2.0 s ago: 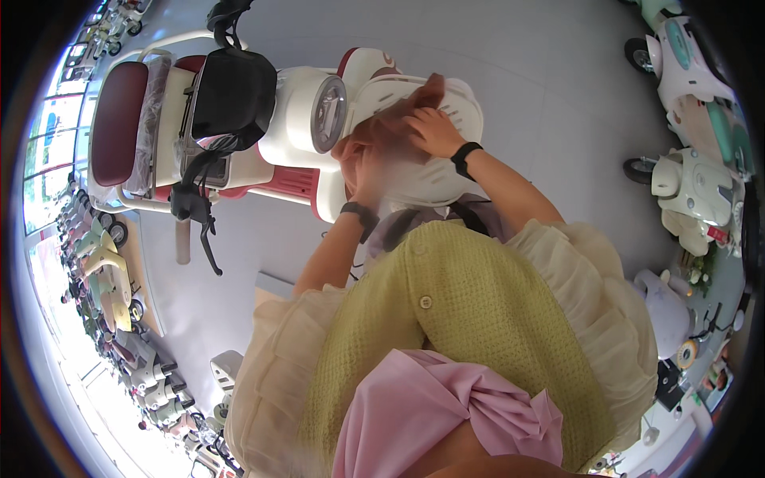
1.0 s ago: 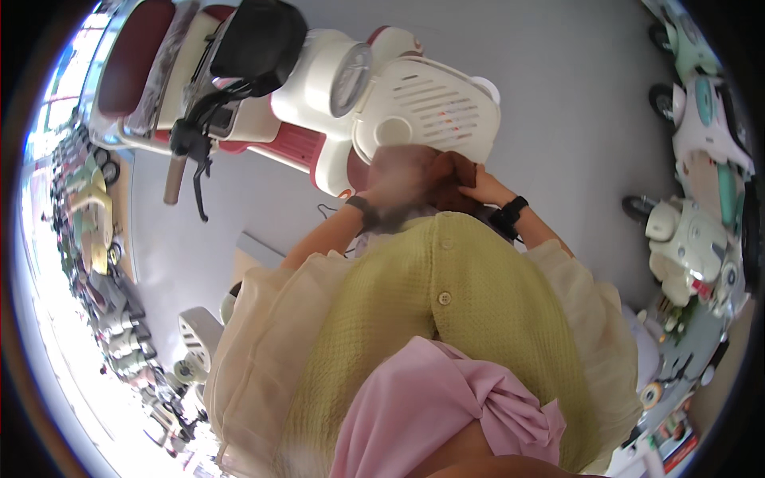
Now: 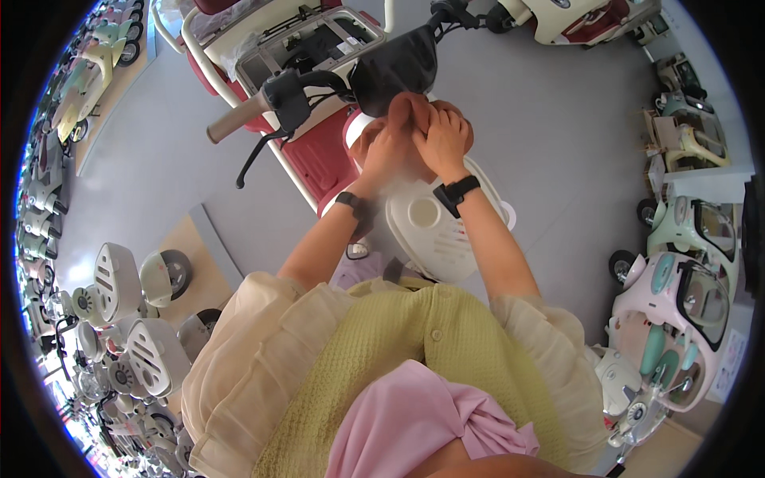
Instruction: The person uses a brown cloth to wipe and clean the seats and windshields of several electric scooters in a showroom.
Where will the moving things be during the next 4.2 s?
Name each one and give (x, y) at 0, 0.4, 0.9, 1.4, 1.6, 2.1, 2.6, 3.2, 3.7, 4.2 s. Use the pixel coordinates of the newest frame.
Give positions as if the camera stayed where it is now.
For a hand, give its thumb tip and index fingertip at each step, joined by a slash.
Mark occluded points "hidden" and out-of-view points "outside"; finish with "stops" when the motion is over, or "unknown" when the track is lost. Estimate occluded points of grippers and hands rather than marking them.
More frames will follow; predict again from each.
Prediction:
brown cloth: (410, 129) (399, 123) (377, 56) (392, 126) (401, 135) (419, 227) (462, 248) (498, 266) (513, 237) (555, 217)
left hand: (419, 145)/(412, 118) (387, 141)/(389, 117) (413, 59)/(407, 41) (425, 138)/(424, 125) (415, 167)/(412, 158) (421, 274)/(416, 269) (452, 282)/(449, 277) (489, 256)/(482, 254) (497, 232)/(484, 234) (550, 214)/(537, 214)
right hand: (417, 127)/(427, 105) (385, 111)/(392, 82) (400, 18)/(405, 17) (428, 90)/(433, 85) (420, 114)/(423, 109) (451, 267)/(453, 259) (474, 292)/(474, 286) (517, 271)/(512, 265) (529, 238)/(524, 229) (567, 221)/(561, 218)

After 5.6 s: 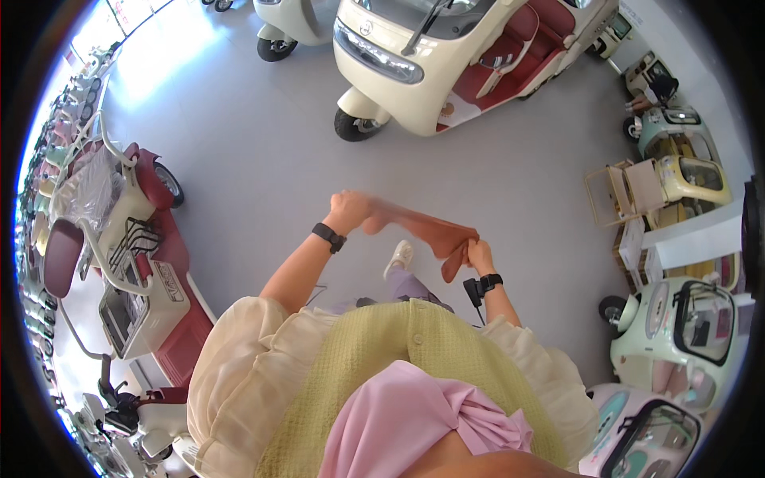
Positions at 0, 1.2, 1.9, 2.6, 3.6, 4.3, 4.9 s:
brown cloth: (428, 229) (455, 16) (468, 9) (465, 30) (500, 3) (448, 57) (434, 23)
left hand: (368, 203)/(363, 200) (444, 11)/outside (466, 11)/outside (484, 25)/(476, 12) outside (453, 61)/(443, 43) (432, 20)/(422, 12)
right hand: (469, 233)/(468, 246) (464, 26)/(472, 20) (484, 17)/(485, 10) (475, 42)/(477, 44) (507, 1)/outside (453, 74)/(449, 65) (440, 30)/(438, 22)

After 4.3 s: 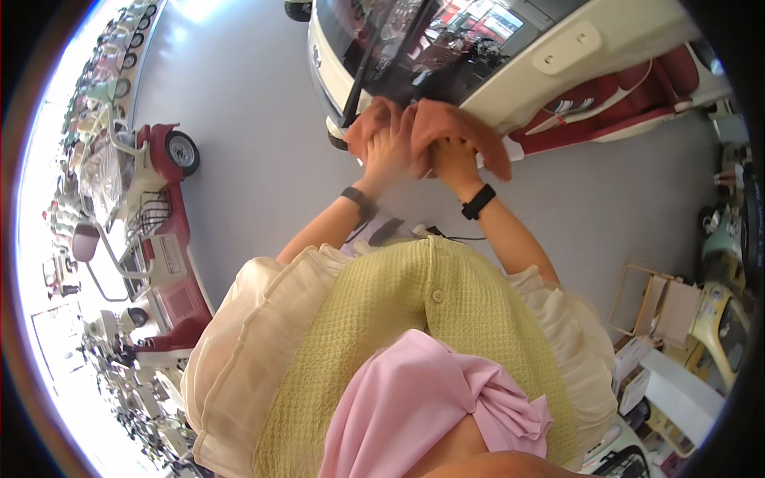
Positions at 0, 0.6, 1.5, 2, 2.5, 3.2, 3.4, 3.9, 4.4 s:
brown cloth: (424, 131) (373, 89) (341, 13) (339, 13) (349, 13) (322, 88) (311, 67) (447, 53) (544, 73)
left hand: (420, 150)/(412, 112) (363, 89)/(351, 65) (369, 18)/outside (372, 8)/outside outside (337, 97)/(340, 97) (328, 76)/(333, 74) (419, 105)/(430, 62) (511, 95)/(511, 39)
right hand: (434, 156)/(434, 136) (391, 100)/(385, 83) (334, 30)/outside (330, 51)/(331, 12) (310, 41)/(315, 17) (309, 80)/(310, 76) (301, 62)/(302, 57) (426, 33)/(435, 14) (534, 57)/(542, 36)

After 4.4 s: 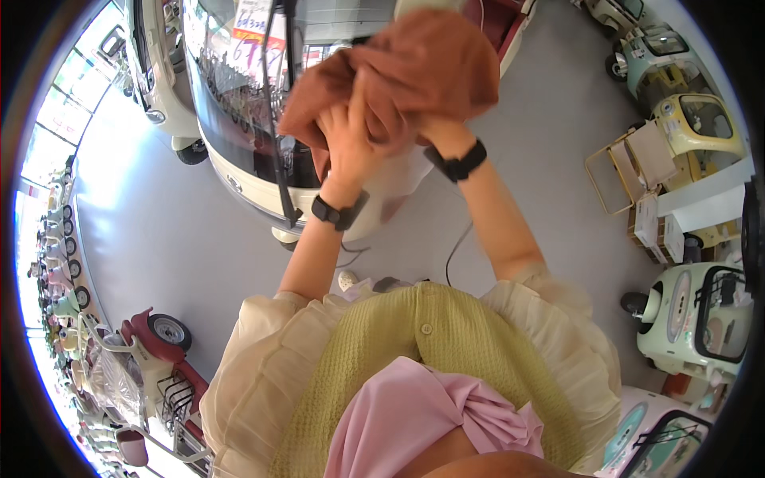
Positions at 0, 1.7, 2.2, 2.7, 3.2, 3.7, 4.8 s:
brown cloth: (400, 81) (417, 70) (443, 56) outside outside outside outside
left hand: (392, 114)/(363, 75) (418, 77)/(404, 53) (440, 52)/(430, 39) (485, 4)/outside (479, 3)/outside outside (460, 6)/(456, 3)
right hand: (386, 76)/(381, 56) (414, 74)/(406, 63) (445, 61)/(437, 53) outside (458, 5)/outside (464, 1)/outside outside

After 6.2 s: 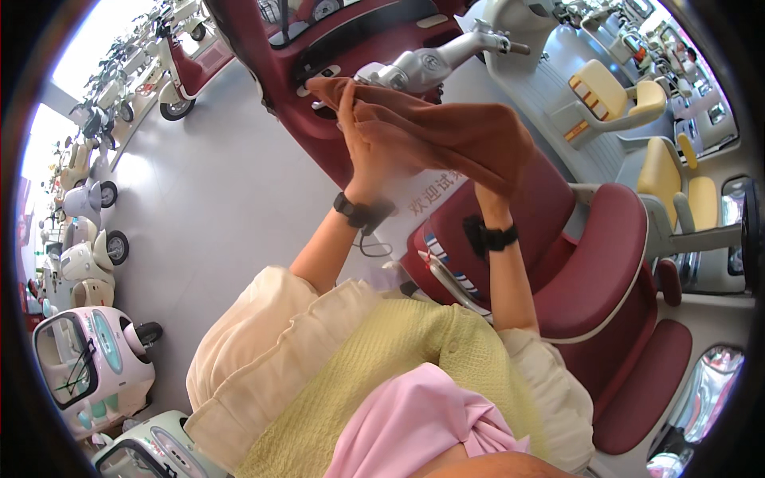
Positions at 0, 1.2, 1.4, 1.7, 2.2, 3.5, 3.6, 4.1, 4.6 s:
brown cloth: (436, 134) (400, 87) (402, 97) (385, 92) (384, 96) (409, 76) (407, 74) (433, 65) (436, 70)
left hand: (383, 109)/(360, 84) (376, 91)/(372, 78) (377, 90)/(375, 78) (364, 88)/(362, 70) (365, 86)/(365, 70) (415, 67)/(407, 39) (418, 70)/(413, 42) (436, 60)/(436, 29) (427, 57)/(423, 47)
right hand: (475, 152)/(473, 146) (381, 85)/(381, 77) (380, 99)/(381, 85) (369, 100)/(364, 80) (380, 77)/(383, 69) (403, 69)/(404, 56) (407, 77)/(409, 64) (433, 60)/(437, 48) (428, 62)/(425, 50)

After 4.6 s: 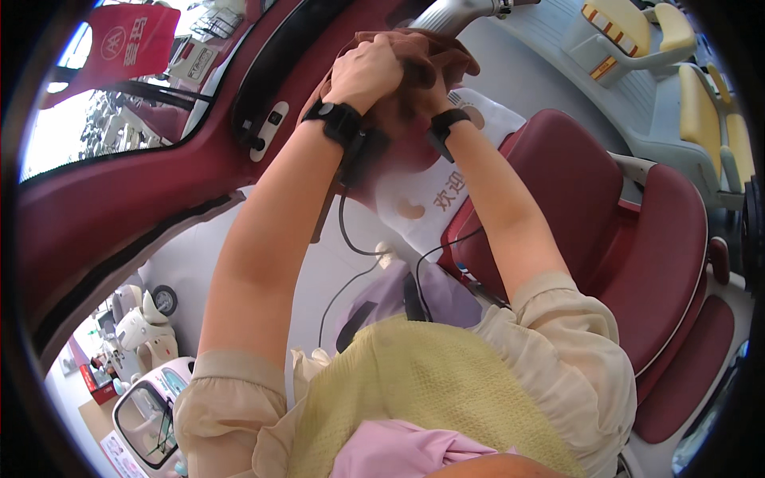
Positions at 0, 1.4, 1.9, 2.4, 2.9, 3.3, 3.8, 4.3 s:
brown cloth: (412, 69) (486, 6) (365, 64) (282, 50) (314, 63) (285, 85) (301, 34) (371, 24)
left hand: (391, 57)/(382, 39) (469, 8)/outside (303, 57)/(308, 41) (225, 92)/(220, 71) (300, 106)/(297, 77) (270, 106)/(272, 97) (271, 64)/(265, 42) (337, 42)/(343, 17)
right hand: (397, 62)/(386, 44) (469, 5)/outside (421, 40)/(420, 16) outside (338, 36)/(336, 42) (275, 75)/(273, 77) (320, 10)/(324, 10) (399, 1)/outside

